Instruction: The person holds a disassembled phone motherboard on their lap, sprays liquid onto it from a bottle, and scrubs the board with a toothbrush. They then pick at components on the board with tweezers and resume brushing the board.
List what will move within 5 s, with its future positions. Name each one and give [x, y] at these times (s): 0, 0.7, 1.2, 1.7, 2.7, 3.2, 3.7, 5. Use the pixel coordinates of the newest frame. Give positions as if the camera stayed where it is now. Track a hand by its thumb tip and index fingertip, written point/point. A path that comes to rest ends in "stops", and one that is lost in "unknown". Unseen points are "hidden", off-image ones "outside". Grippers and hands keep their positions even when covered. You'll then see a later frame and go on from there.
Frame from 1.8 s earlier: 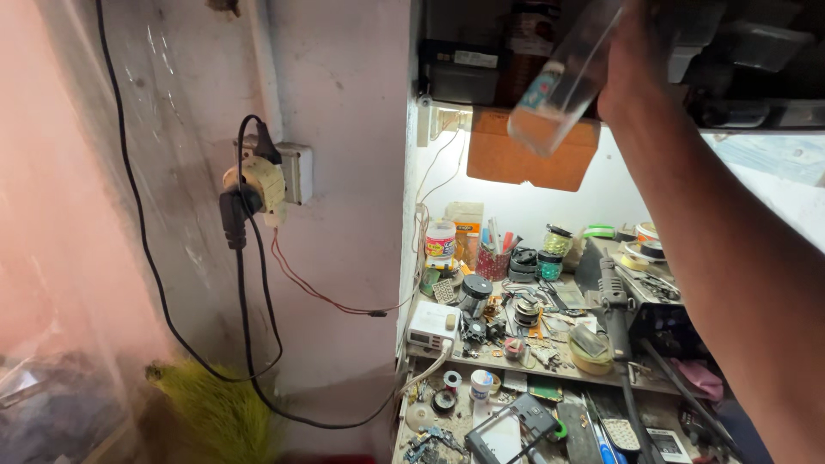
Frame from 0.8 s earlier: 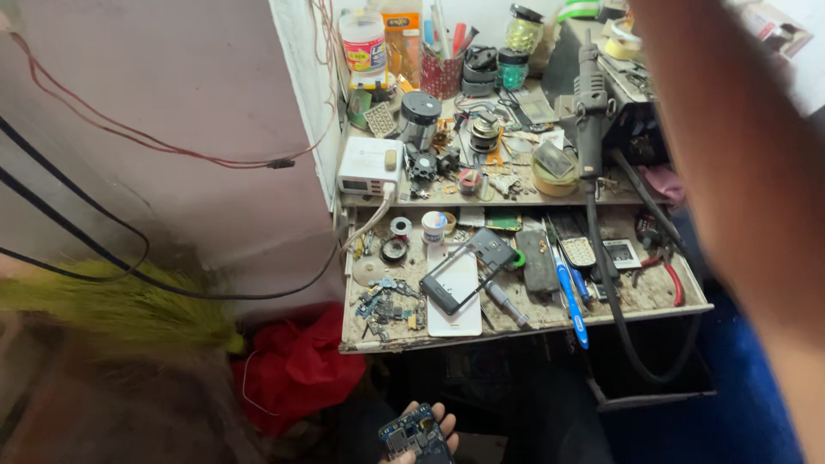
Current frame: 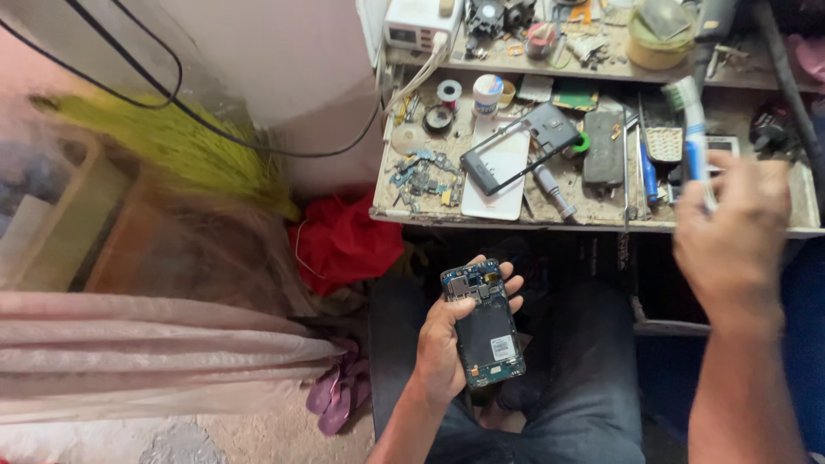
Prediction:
disassembled phone with exposed motherboard: [482, 324] [490, 349] [489, 348] [489, 359] [486, 360] [486, 362] [484, 365] [485, 369]
blue and white toothbrush: [695, 148] [522, 350] [525, 354] [542, 348] [546, 356] [540, 377] [542, 356] [546, 373]
left hand: [469, 304]/[482, 260] [477, 328]/[483, 281] [474, 331]/[480, 280] [483, 330]/[490, 296] [484, 334]/[493, 303] [487, 327]/[487, 298] [496, 340]/[489, 303] [481, 334]/[489, 305]
right hand: [690, 189]/[704, 169] [544, 382]/[531, 343] [553, 396]/[545, 360] [560, 390]/[556, 356] [564, 398]/[562, 364] [559, 412]/[555, 383] [556, 395]/[554, 362] [562, 411]/[562, 382]

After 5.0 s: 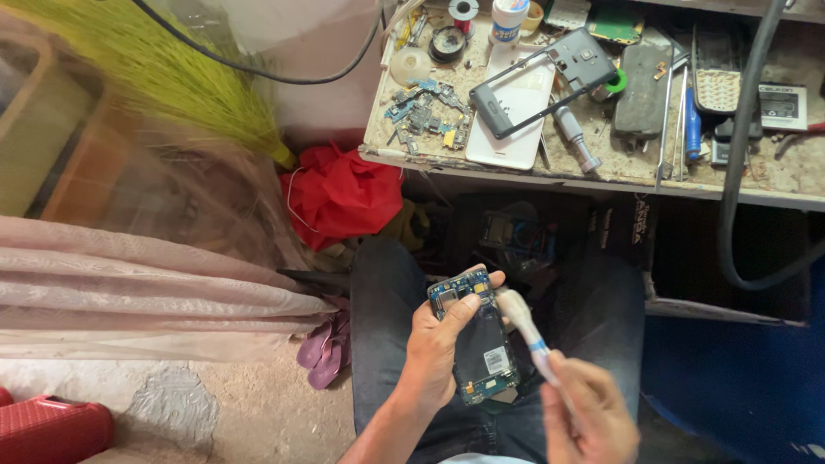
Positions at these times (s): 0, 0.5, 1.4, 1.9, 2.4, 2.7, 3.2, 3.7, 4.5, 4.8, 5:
disassembled phone with exposed motherboard: [473, 335] [476, 337] [484, 347] [487, 349] [486, 347] [489, 349] [493, 346] [488, 338] [487, 325] stops
blue and white toothbrush: [538, 345] [526, 337] [533, 281] [529, 263] [566, 252] [554, 251] [571, 254] [525, 340] [515, 325] [507, 328] [511, 306]
left hand: [473, 299]/[484, 270] [472, 320]/[485, 269] [484, 327]/[497, 278] [482, 327]/[501, 278] [483, 312]/[501, 277] [488, 316]/[507, 281] [483, 317]/[501, 275] [457, 289]/[488, 268] [435, 266]/[483, 253] [431, 262]/[483, 250] [430, 262]/[484, 249]
right hand: [550, 385]/[553, 356] [545, 380]/[544, 346] [505, 308]/[513, 285] [503, 312]/[517, 299] [531, 300]/[530, 292] [529, 300]/[522, 299] [533, 307]/[536, 306] [544, 376]/[542, 334] [534, 362]/[531, 324] [528, 358]/[525, 318] [531, 355]/[528, 316]

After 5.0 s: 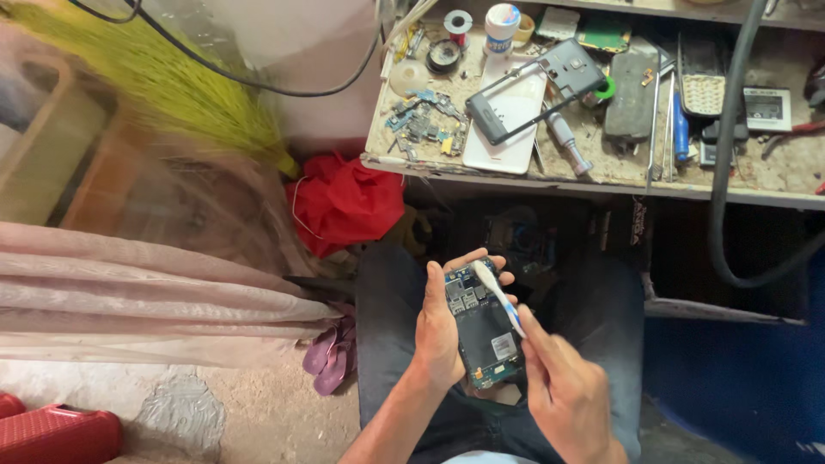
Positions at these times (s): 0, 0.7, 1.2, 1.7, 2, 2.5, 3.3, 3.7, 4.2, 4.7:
disassembled phone with exposed motherboard: [483, 324] [480, 322] [472, 318] [478, 318] [476, 315] [468, 311] [463, 312] [465, 313] [469, 319] [468, 325]
blue and white toothbrush: [508, 308] [493, 317] [480, 339] [475, 318] [476, 315] [516, 337] [491, 334] [505, 326] [502, 331] [500, 309]
left hand: [427, 266]/[480, 253] [418, 273]/[482, 253] [410, 269]/[475, 247] [408, 270]/[473, 246] [408, 271]/[472, 246] [394, 262]/[461, 240] [392, 261]/[459, 240] [394, 265]/[458, 242] [397, 266]/[461, 246] [406, 279]/[470, 256]
right hand: [528, 356]/[524, 317] [515, 355]/[507, 315] [505, 368]/[496, 330] [500, 365]/[495, 327] [500, 364]/[495, 326] [530, 374]/[525, 338] [513, 371]/[508, 333] [523, 361]/[521, 324] [520, 370]/[518, 334] [521, 347]/[514, 306]

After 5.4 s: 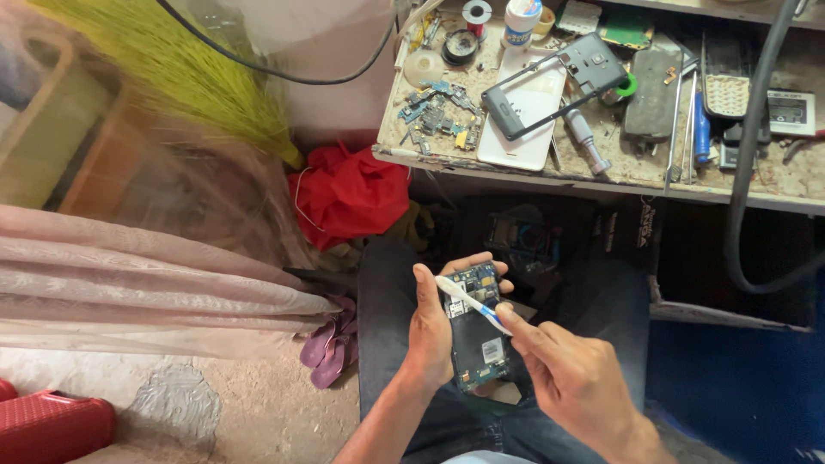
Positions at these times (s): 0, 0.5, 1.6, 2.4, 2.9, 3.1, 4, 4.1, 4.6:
disassembled phone with exposed motherboard: [476, 326] [468, 314] [451, 307] [465, 306] [469, 305] [471, 307] [472, 309] stops
blue and white toothbrush: [486, 312] [484, 338] [465, 335] [472, 315] [477, 331] [506, 333] [488, 342] [513, 323] [516, 323]
left hand: [414, 268]/[486, 257] [403, 267]/[472, 241] [384, 266]/[452, 238] [391, 257]/[470, 234] [402, 258]/[471, 234] [403, 258]/[471, 234] [397, 256]/[467, 233] [397, 258]/[467, 234] [402, 257]/[477, 238]
right hand: [523, 350]/[504, 307] [503, 368]/[498, 331] [484, 358]/[476, 324] [495, 354]/[490, 315] [499, 363]/[495, 329] [520, 367]/[521, 335] [512, 369]/[507, 333] [522, 365]/[521, 330] [531, 362]/[533, 327]

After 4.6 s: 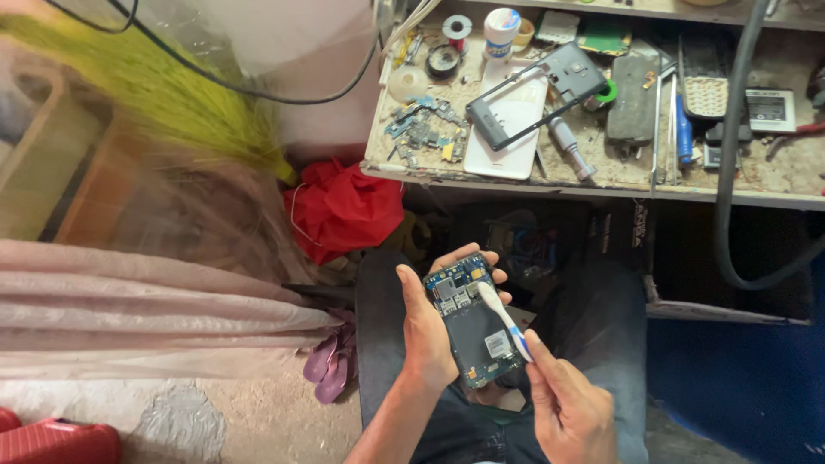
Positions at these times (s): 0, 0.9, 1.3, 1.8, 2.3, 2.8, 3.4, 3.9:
disassembled phone with exposed motherboard: [473, 320] [481, 323] [481, 325] [483, 325] [483, 329] [484, 333] [489, 336] [488, 343]
blue and white toothbrush: [513, 331] [523, 299] [506, 303] [533, 301] [526, 313] [540, 299] [528, 295] [553, 307]
left hand: [395, 270]/[469, 247] [416, 263]/[490, 250] [423, 265]/[496, 256] [426, 270]/[495, 256] [435, 283]/[498, 259] [438, 297]/[506, 274] [444, 295]/[512, 273] [443, 280]/[525, 287]
right hand: [530, 370]/[529, 335] [537, 336]/[536, 295] [539, 340]/[526, 294] [550, 341]/[550, 300] [545, 352]/[542, 310] [560, 342]/[559, 301] [558, 340]/[554, 298] [600, 341]/[573, 298]

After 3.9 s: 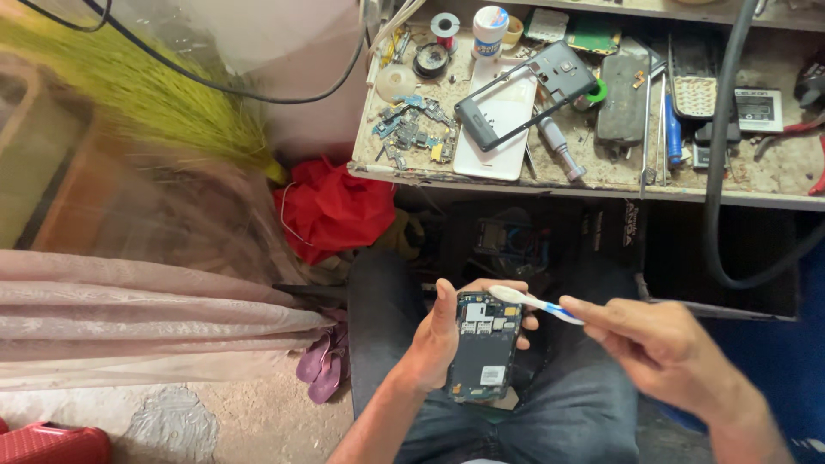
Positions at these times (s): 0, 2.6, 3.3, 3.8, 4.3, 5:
disassembled phone with exposed motherboard: [485, 345] [623, 308] [518, 321] [500, 311] stops
blue and white toothbrush: [549, 308] [705, 292] [580, 292] [552, 319] [526, 332] [520, 316]
left hand: [439, 283]/[522, 288] outside [498, 286]/[536, 267] [473, 272]/[522, 256] [436, 265]/[521, 253] [433, 267]/[522, 253]
right hand: [597, 341]/[569, 298] [643, 326]/[648, 311] [553, 334]/[554, 323] [563, 354]/[572, 320] [540, 364]/[542, 329] [532, 353]/[536, 315]

